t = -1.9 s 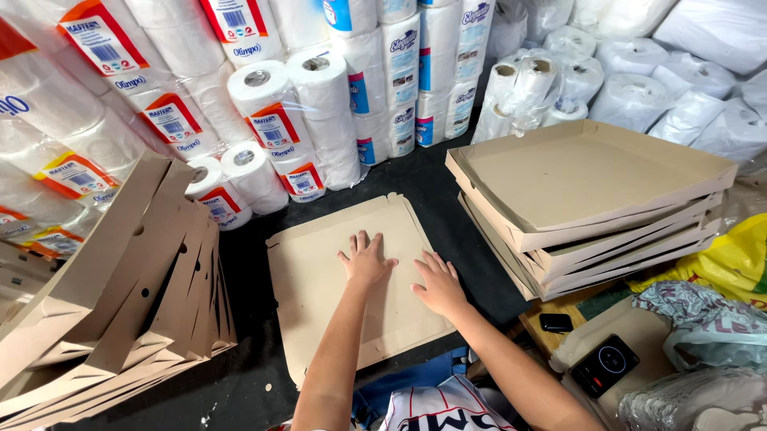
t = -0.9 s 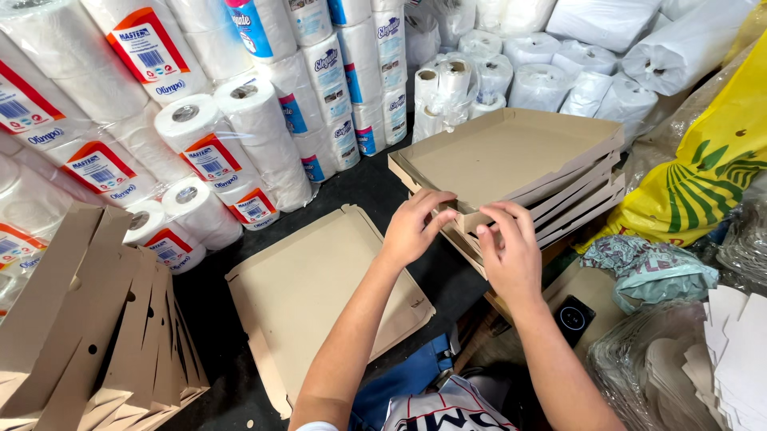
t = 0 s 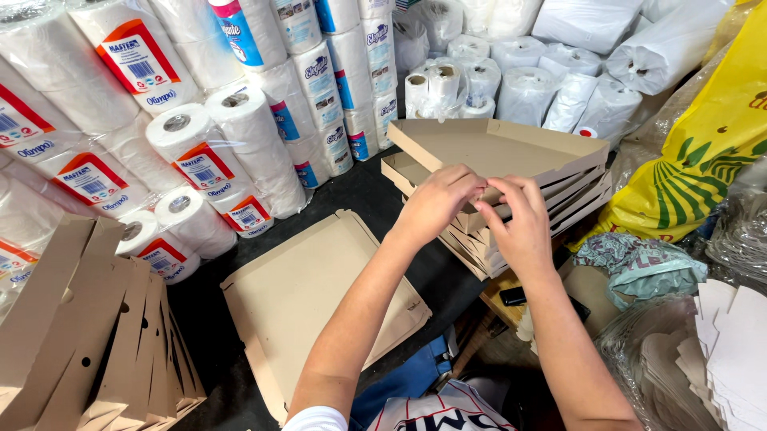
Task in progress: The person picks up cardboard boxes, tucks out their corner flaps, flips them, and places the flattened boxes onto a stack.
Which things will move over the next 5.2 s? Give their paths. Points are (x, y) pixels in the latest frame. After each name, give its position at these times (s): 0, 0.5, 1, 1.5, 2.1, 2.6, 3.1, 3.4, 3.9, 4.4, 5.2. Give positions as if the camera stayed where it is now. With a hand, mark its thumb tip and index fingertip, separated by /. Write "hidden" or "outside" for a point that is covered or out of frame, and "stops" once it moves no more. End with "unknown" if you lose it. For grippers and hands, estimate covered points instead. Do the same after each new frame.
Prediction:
brown cardboard pizza box: (497, 152) (425, 135) (311, 214) (309, 287) (313, 289) (323, 288) (304, 300) (310, 300) stops
left hand: (482, 192)/(478, 193) (462, 240)/(462, 231) (380, 295)/(376, 294) (371, 326)/(368, 328) (375, 343)/(365, 342) (309, 375)/(300, 377) (363, 366)/(358, 368) (353, 373)/(350, 377) (357, 367)/(357, 369) (343, 373)/(339, 369) (303, 384)/(299, 389)
right hand: (476, 204)/(489, 181) (465, 240)/(470, 223) (398, 286)/(399, 280) (382, 325)/(383, 318) (394, 334)/(402, 335) (419, 295)/(409, 294) (357, 369)/(346, 362) (363, 358)/(360, 347) (369, 365)/(361, 351) (381, 335)/(378, 333) (398, 300)/(383, 298)

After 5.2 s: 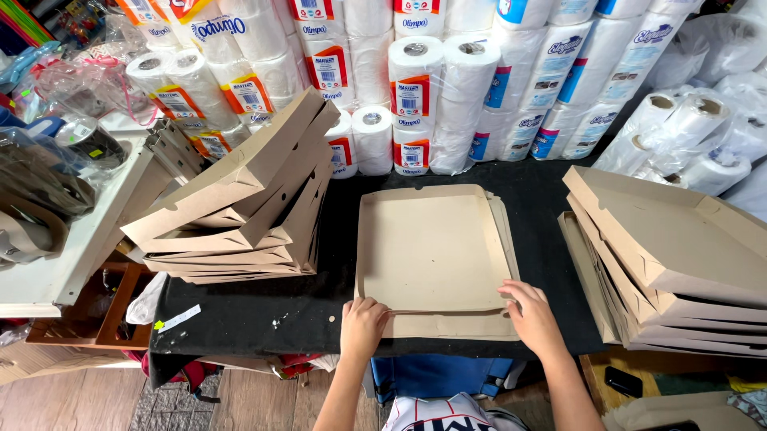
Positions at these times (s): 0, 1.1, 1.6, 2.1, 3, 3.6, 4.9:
brown cardboard pizza box: (431, 251) (436, 252) (437, 256) (434, 252) (448, 250) (449, 249) (441, 252)
left hand: (390, 313)/(385, 315) (437, 330)/(433, 329) (407, 323)/(409, 316) (396, 314)/(391, 319) (430, 331)/(430, 335) (431, 328)/(428, 332) (435, 322)/(429, 318)
right hand: (511, 302)/(497, 291) (452, 341)/(456, 335) (484, 318)/(490, 329) (503, 297)/(500, 296) (443, 335)/(444, 332) (445, 337)/(448, 340) (503, 314)/(497, 291)

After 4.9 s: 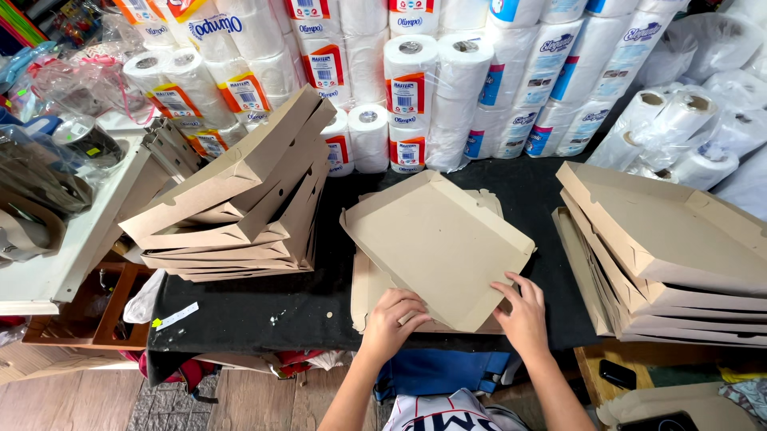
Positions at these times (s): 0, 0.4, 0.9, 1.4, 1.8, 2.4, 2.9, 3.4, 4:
brown cardboard pizza box: (436, 248) (428, 262) (470, 281) (446, 228) (425, 257) (429, 257) stops
brown cardboard pizza box: (672, 227) (672, 227) (672, 227) (672, 227) (672, 227) (672, 227) (672, 227) (672, 227) (745, 239)
left hand: (431, 315)/(424, 312) (434, 322)/(431, 310) (358, 298)/(295, 262) (361, 279)/(342, 266) (358, 289)/(336, 278) (371, 287)/(368, 272) (395, 285)/(382, 268) (447, 294)/(439, 274) (544, 295)/(546, 269)
right hand: (498, 308)/(492, 286) (505, 296)/(506, 289) (532, 286)/(537, 279) (521, 270)/(520, 258) (492, 298)/(501, 267) (490, 299)/(495, 283) (495, 302)/(501, 286) (522, 308)/(525, 289) (632, 275)/(669, 260)

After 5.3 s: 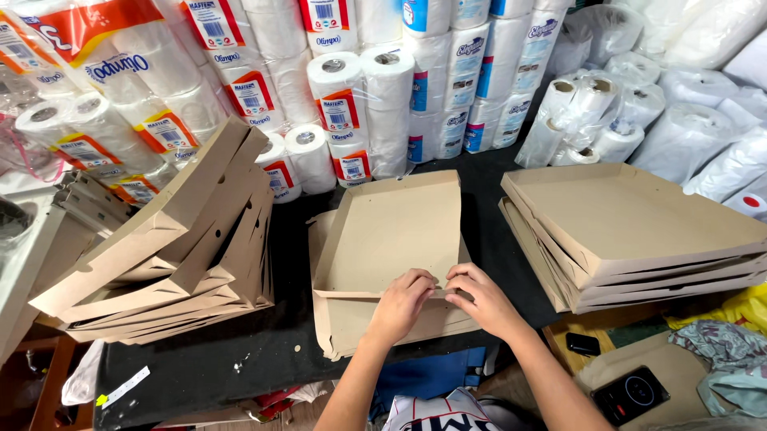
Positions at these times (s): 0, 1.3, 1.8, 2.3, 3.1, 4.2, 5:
brown cardboard pizza box: (393, 236) (400, 245) (396, 251) (395, 263) (386, 266) (392, 259) (389, 256)
left hand: (433, 291)/(431, 291) (377, 309)/(371, 305) (398, 323)/(394, 326) (406, 348)/(402, 347) (414, 334)/(414, 338) (396, 324)/(390, 329) (405, 331)/(402, 327)
right hand: (448, 295)/(452, 295) (480, 295)/(480, 298) (450, 308)/(442, 300) (442, 307)/(447, 315) (430, 331)/(440, 336) (443, 309)/(438, 294) (429, 311)/(430, 304)

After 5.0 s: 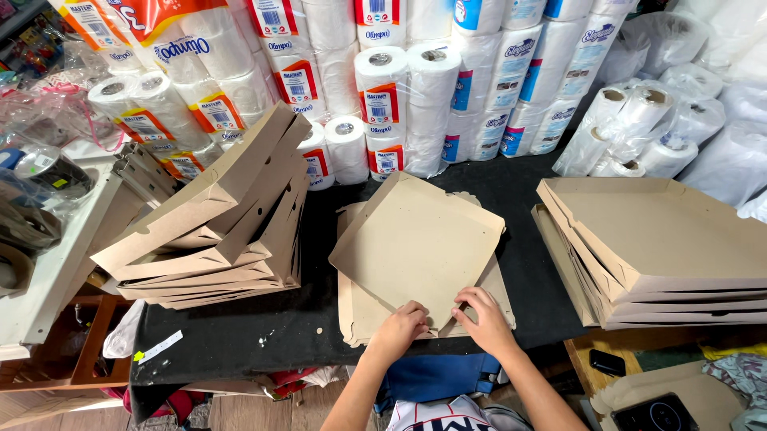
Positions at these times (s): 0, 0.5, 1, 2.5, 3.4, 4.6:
brown cardboard pizza box: (418, 249) (417, 247) (421, 250) (410, 253) (414, 251) (422, 279)
left hand: (426, 327)/(423, 322) (431, 323)/(421, 321) (398, 307)/(400, 306) (434, 329)/(436, 333) (409, 327)/(407, 315) (341, 294)/(346, 292)
right hand: (452, 309)/(454, 302) (452, 313)/(456, 323) (483, 297)/(484, 308) (454, 306)/(453, 304) (480, 310)/(473, 316) (500, 290)/(498, 280)

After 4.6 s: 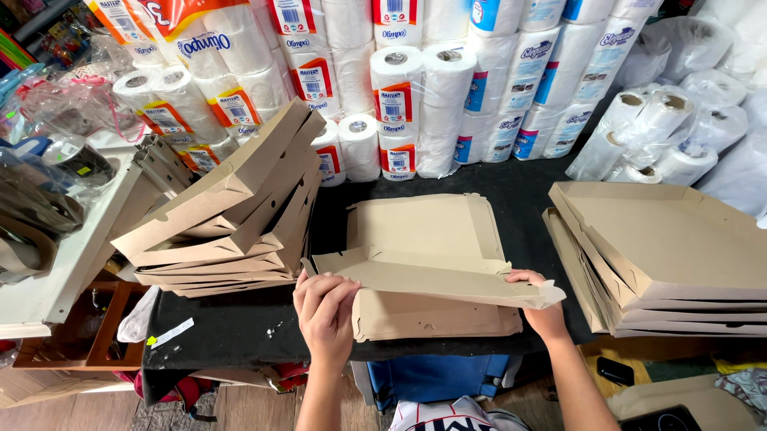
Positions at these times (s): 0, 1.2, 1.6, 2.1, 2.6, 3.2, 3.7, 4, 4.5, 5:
brown cardboard pizza box: (431, 277) (418, 267) (423, 269) stops
brown cardboard pizza box: (669, 237) (669, 237) (669, 237) (669, 237) (669, 237) (669, 237) (691, 243) (679, 236) (671, 191) (535, 180)
left hand: (351, 286)/(356, 284) (362, 291)/(341, 281) (369, 292)/(358, 275) (383, 285)/(366, 268) (385, 285)/(370, 265) (533, 292)/(542, 265) (633, 274)/(659, 253) (653, 280)/(654, 274) (667, 278)/(675, 276) (576, 287)/(572, 287)
right hand: (509, 291)/(507, 281) (491, 299)/(504, 265) (490, 297)/(495, 275) (493, 297)/(498, 278) (497, 302)/(505, 282) (602, 302)/(607, 285) (649, 293)/(654, 279) (664, 292)/(668, 282) (683, 303)/(684, 294) (584, 302)/(584, 297)

